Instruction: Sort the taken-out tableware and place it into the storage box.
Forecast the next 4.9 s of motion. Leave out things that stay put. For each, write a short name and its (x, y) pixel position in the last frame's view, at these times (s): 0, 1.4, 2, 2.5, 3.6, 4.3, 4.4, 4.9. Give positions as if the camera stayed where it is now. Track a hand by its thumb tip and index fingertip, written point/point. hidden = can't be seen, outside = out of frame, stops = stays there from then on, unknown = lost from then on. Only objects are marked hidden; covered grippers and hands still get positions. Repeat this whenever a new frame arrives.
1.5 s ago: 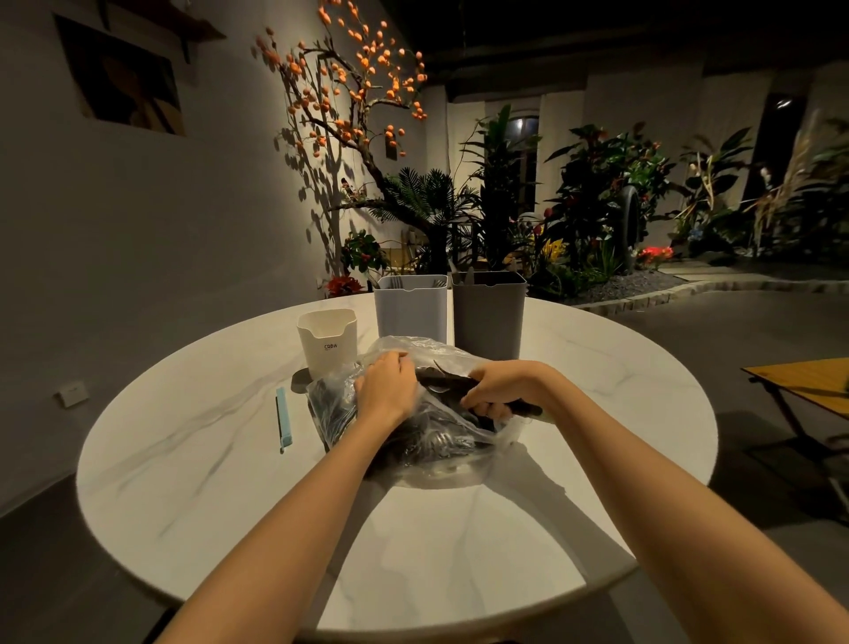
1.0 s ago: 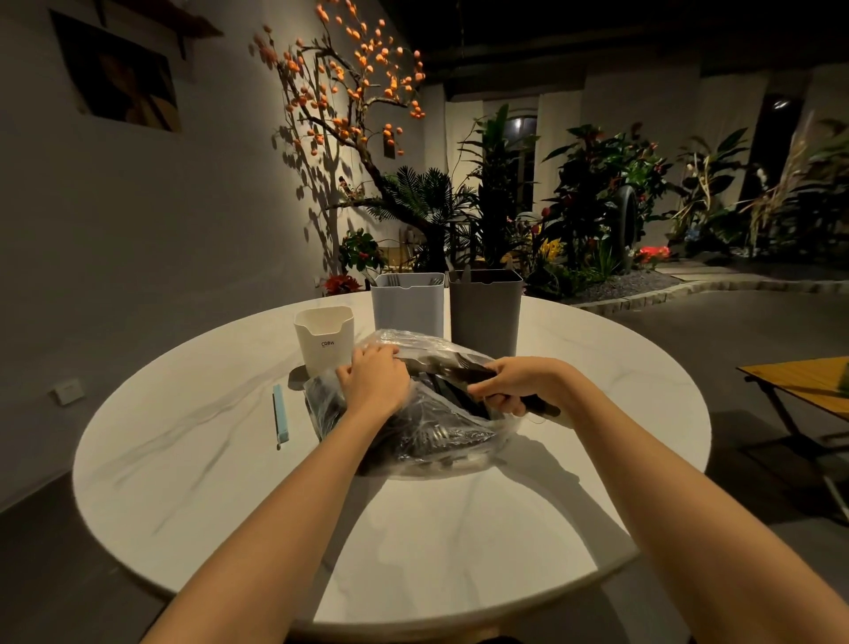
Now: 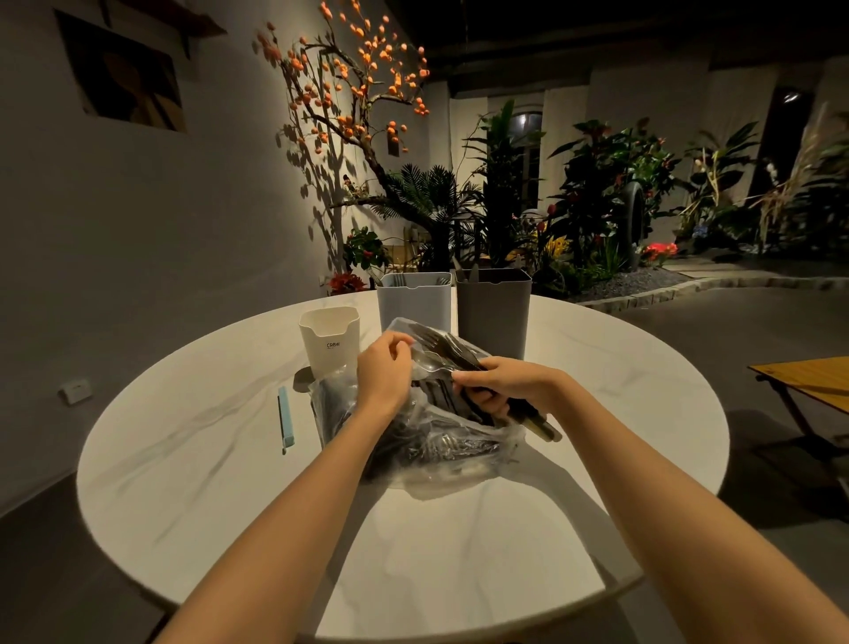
clear plastic bag of cutlery: (427, 422) (440, 445) stops
black plastic knives: (484, 380) (416, 355) (433, 350) (416, 341) (429, 237) (468, 259) (470, 260) (478, 266)
black plastic forks: (494, 385) (459, 320) (462, 318) (471, 292) (519, 231) (518, 239) (515, 236) (494, 202)
clear plastic spoon: hidden (446, 333) (447, 334) (447, 322) (504, 283) (503, 285) (501, 284) (464, 266)
left hand: (399, 341)/(413, 342) (396, 332)/(407, 335) (434, 337)/(440, 347) (406, 319)/(412, 327) (422, 220)/(437, 212) (474, 261)/(478, 256) (480, 264)/(476, 250) (479, 251)/(451, 246)
right hand: (452, 378)/(464, 395) (448, 350)/(429, 366) (451, 349)/(438, 363) (449, 340)/(441, 358) (500, 292)/(490, 294) (501, 292)/(488, 295) (496, 289)/(483, 294) (468, 275)/(462, 293)

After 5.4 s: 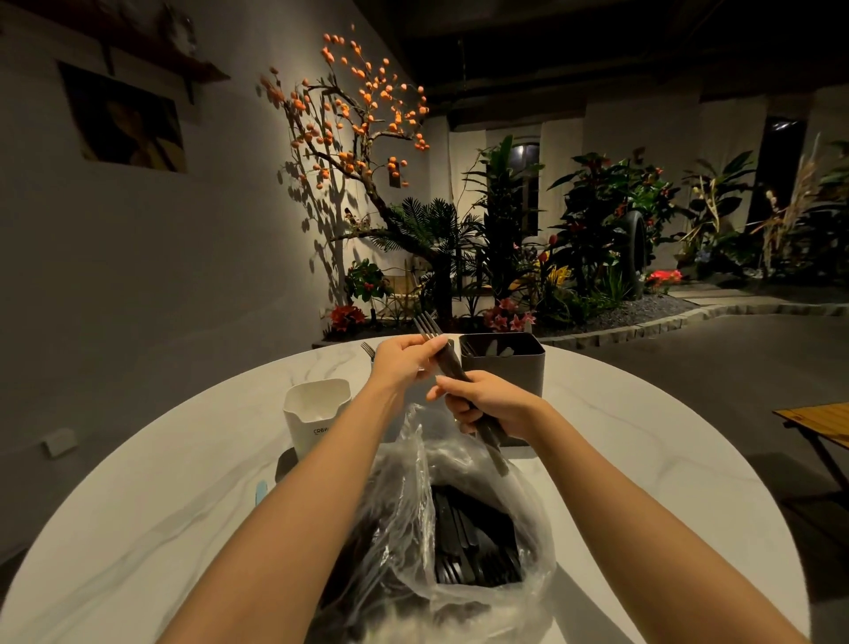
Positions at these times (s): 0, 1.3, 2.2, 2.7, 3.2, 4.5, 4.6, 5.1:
clear plastic bag of cutlery: (438, 538) (432, 534) (434, 532) (429, 537) (428, 539) (413, 544) (413, 546) (425, 533)
black plastic forks: (459, 385) (376, 341) (397, 354) stops
clear plastic spoon: hidden (437, 373) (404, 363) (387, 367) (382, 364) (316, 399) hidden hidden
left hand: (445, 337)/(446, 346) (376, 330)/(377, 328) (403, 352)/(406, 360) (391, 368)/(398, 371) (376, 369)/(393, 364) (320, 390)/(318, 382) (325, 375)/(326, 370) (399, 369)/(408, 394)
right hand: (435, 379)/(429, 403) (440, 386)/(431, 399) (411, 373)/(407, 395) (431, 331)/(416, 331) (405, 369)/(394, 358) (396, 405)/(375, 404) (395, 403)/(375, 402) (428, 366)/(416, 378)

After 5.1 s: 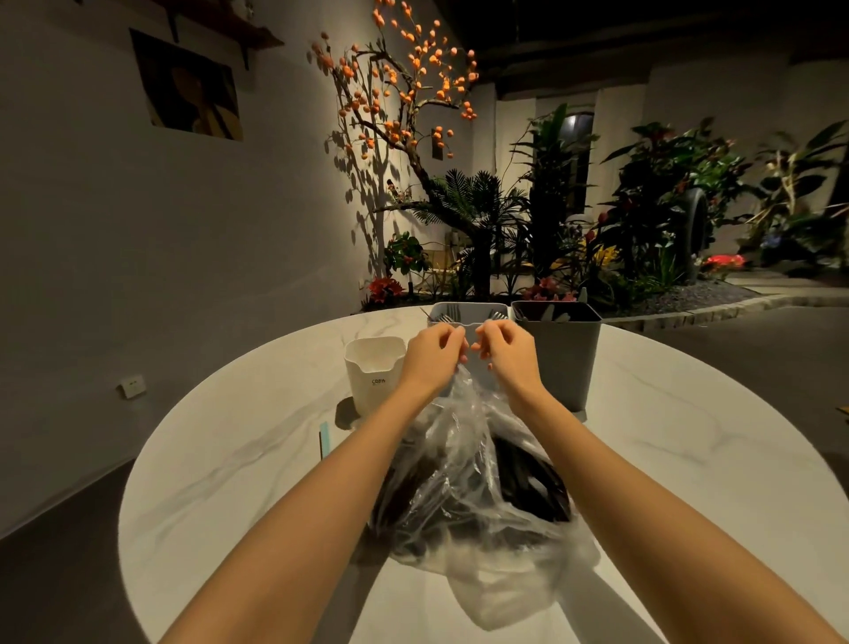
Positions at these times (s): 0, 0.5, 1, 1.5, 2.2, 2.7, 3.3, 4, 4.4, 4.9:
clear plastic bag of cutlery: (471, 485) (484, 498) (479, 478) (480, 478) (492, 485) stops
bunch of black plastic forks: hidden hidden hidden hidden hidden (501, 441) (505, 443) (537, 455) (542, 461) (532, 456)
left hand: (458, 328)/(466, 351) (491, 366)/(497, 401) (465, 441)/(451, 463) (466, 462)/(463, 394) (483, 450)/(484, 443) (459, 444)/(465, 445) (467, 438)/(478, 442) (497, 451)/(497, 419) (489, 456)/(506, 423) (480, 432)/(493, 415)
right hand: (487, 327)/(475, 336) (525, 376)/(504, 401) (522, 426)/(509, 421) (471, 434)/(499, 465) (479, 444)/(514, 463) (507, 455)/(518, 453) (497, 449)/(519, 453) (535, 454)/(533, 470) (532, 466)/(527, 470) (527, 455)/(528, 471)

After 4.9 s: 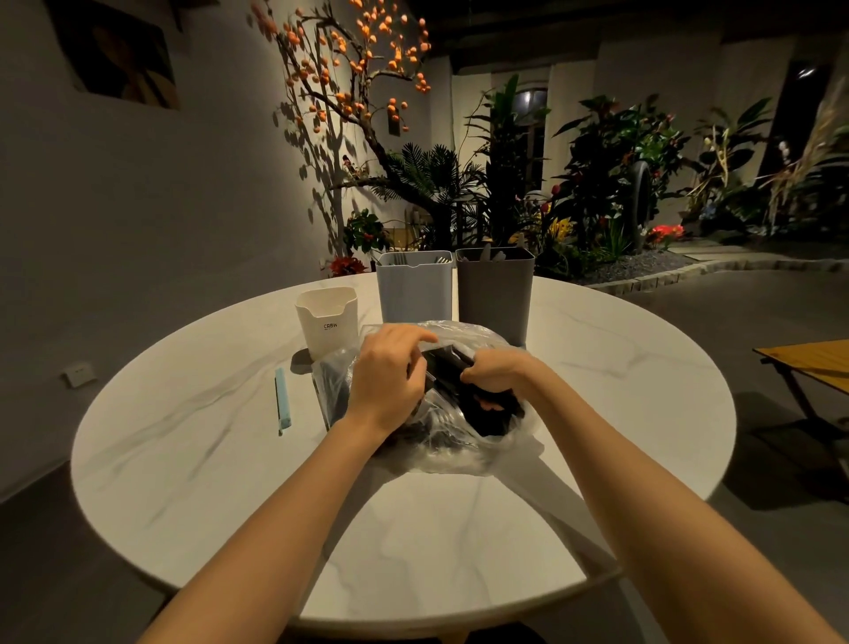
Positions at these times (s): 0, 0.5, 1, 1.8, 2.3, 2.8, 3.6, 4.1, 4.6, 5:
clear plastic bag of cutlery: (431, 401) (431, 401) (426, 407) (425, 401) (423, 400) (424, 410) (423, 420) stops
bunch of black plastic forks: (471, 374) (488, 374) (485, 385) (496, 383) (491, 389) (476, 373) (432, 326) (430, 334) stops
black plastic knives: hidden hidden hidden (504, 387) (503, 395) (488, 380) (439, 325) (445, 328) stops
clear plastic spoon: hidden hidden hidden (474, 336) (471, 336) (469, 336) (433, 292) (461, 308) (471, 311) (472, 311)
left hand: (421, 351)/(433, 336) (420, 362)/(434, 324) (426, 369)/(425, 337) (406, 338)/(406, 334) (395, 342)/(403, 333) (373, 312)/(405, 338) (420, 289)/(426, 314) (421, 314)/(430, 339) (422, 322)/(422, 327) (414, 306)/(423, 334)
right hand: (466, 373)/(468, 388) (474, 378)/(476, 384) (460, 389)/(472, 399) (478, 392)/(487, 400) (485, 398)/(512, 411) (465, 377)/(475, 397) (412, 318)/(415, 336) (423, 332)/(422, 347) (427, 334)/(420, 347) (427, 338)/(421, 351)

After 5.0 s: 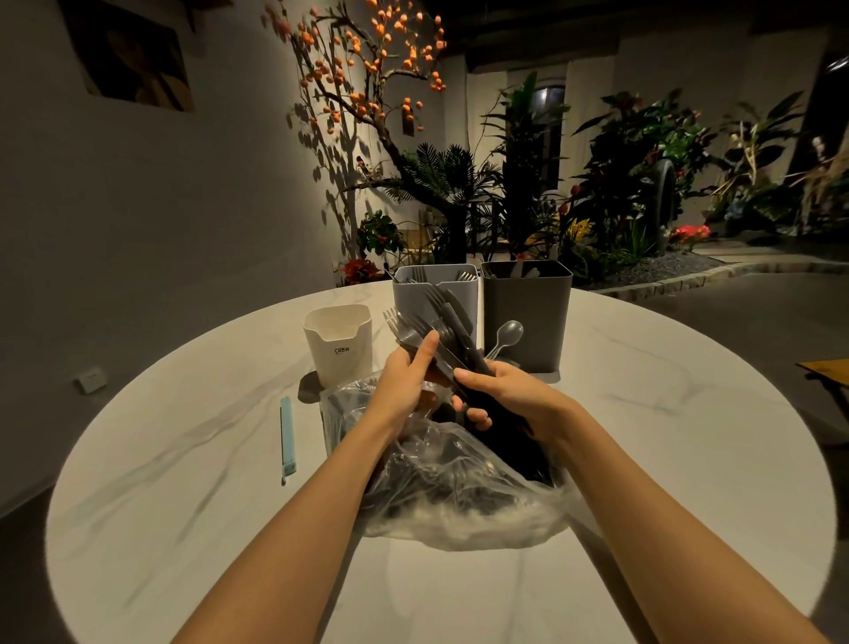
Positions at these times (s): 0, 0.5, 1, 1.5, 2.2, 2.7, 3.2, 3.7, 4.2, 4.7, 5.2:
bunch of black plastic forks: (459, 365) (469, 370) (466, 373) (466, 377) (483, 374) (486, 375) (488, 372) (476, 362) (458, 357) (440, 361) (408, 364)
black plastic knives: (478, 359) (406, 376) (422, 372) (426, 373) (411, 367) (406, 361) (428, 363) (435, 374) (441, 377) (464, 361) (477, 355)
clear plastic spoon: (504, 340) (509, 338) (487, 335) (491, 340) (521, 343) (515, 333) (525, 332) (519, 332) (511, 331) (512, 339) (484, 323)
left hand: (436, 333)/(447, 365) (382, 333)/(403, 345) (441, 330)/(440, 340) (435, 338)/(439, 354) (403, 327)/(414, 339) (375, 310)/(403, 314) (428, 333)/(428, 373) (422, 336)/(438, 344) (434, 339)/(451, 360) (452, 344)/(468, 345) (408, 342)/(416, 347)
right hand: (451, 371)/(445, 384) (459, 371)/(456, 392) (444, 376)/(454, 395) (442, 388)/(456, 400) (469, 365)/(467, 387) (474, 358)/(469, 375) (478, 354)/(472, 372) (464, 347)/(458, 367) (460, 351)/(451, 380) (456, 350)/(439, 382) (467, 352)/(446, 360)

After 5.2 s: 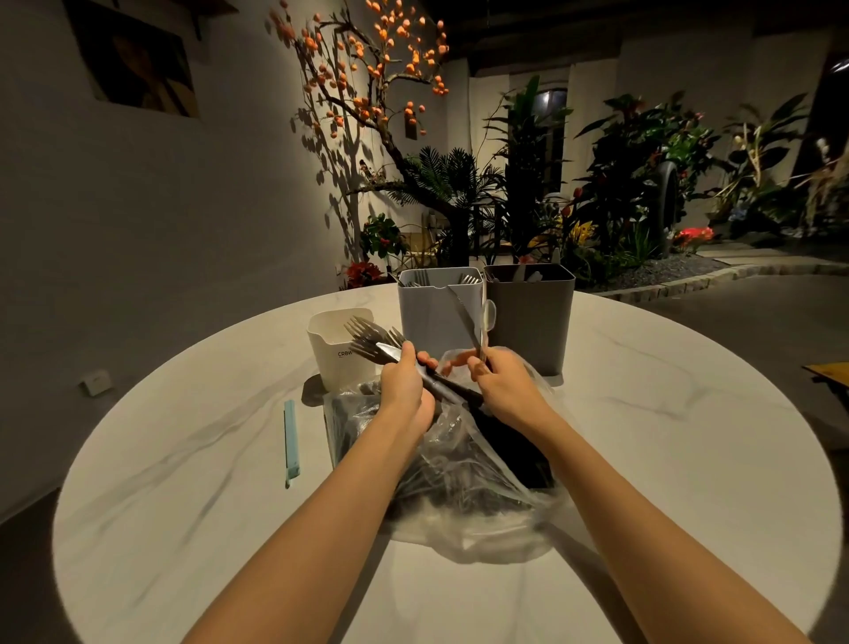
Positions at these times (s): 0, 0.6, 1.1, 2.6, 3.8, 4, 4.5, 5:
bunch of black plastic forks: (411, 368) (416, 359) (414, 360) (422, 360) (421, 365) (420, 364) (431, 336) (437, 302)
black plastic knives: (480, 359) (469, 366) hidden (475, 395) (486, 368) (477, 370) (489, 378) (504, 358)
clear plastic spoon: (487, 327) (486, 330) (469, 330) (455, 350) (466, 348) (460, 350) hidden hidden
left hand: (411, 345)/(419, 351) (408, 333)/(424, 341) (411, 336)/(417, 347) (422, 336)/(435, 344) (424, 347)/(437, 349) (425, 345)/(440, 353) (466, 299)/(451, 334) (468, 287)/(459, 300)
right hand: (470, 355)/(449, 364) (465, 362)/(473, 395) (476, 364)/(455, 373) (427, 383)/(442, 374) (454, 361)/(460, 383) (460, 358)/(455, 390) (457, 341)/(460, 365) (485, 300)/(469, 333)

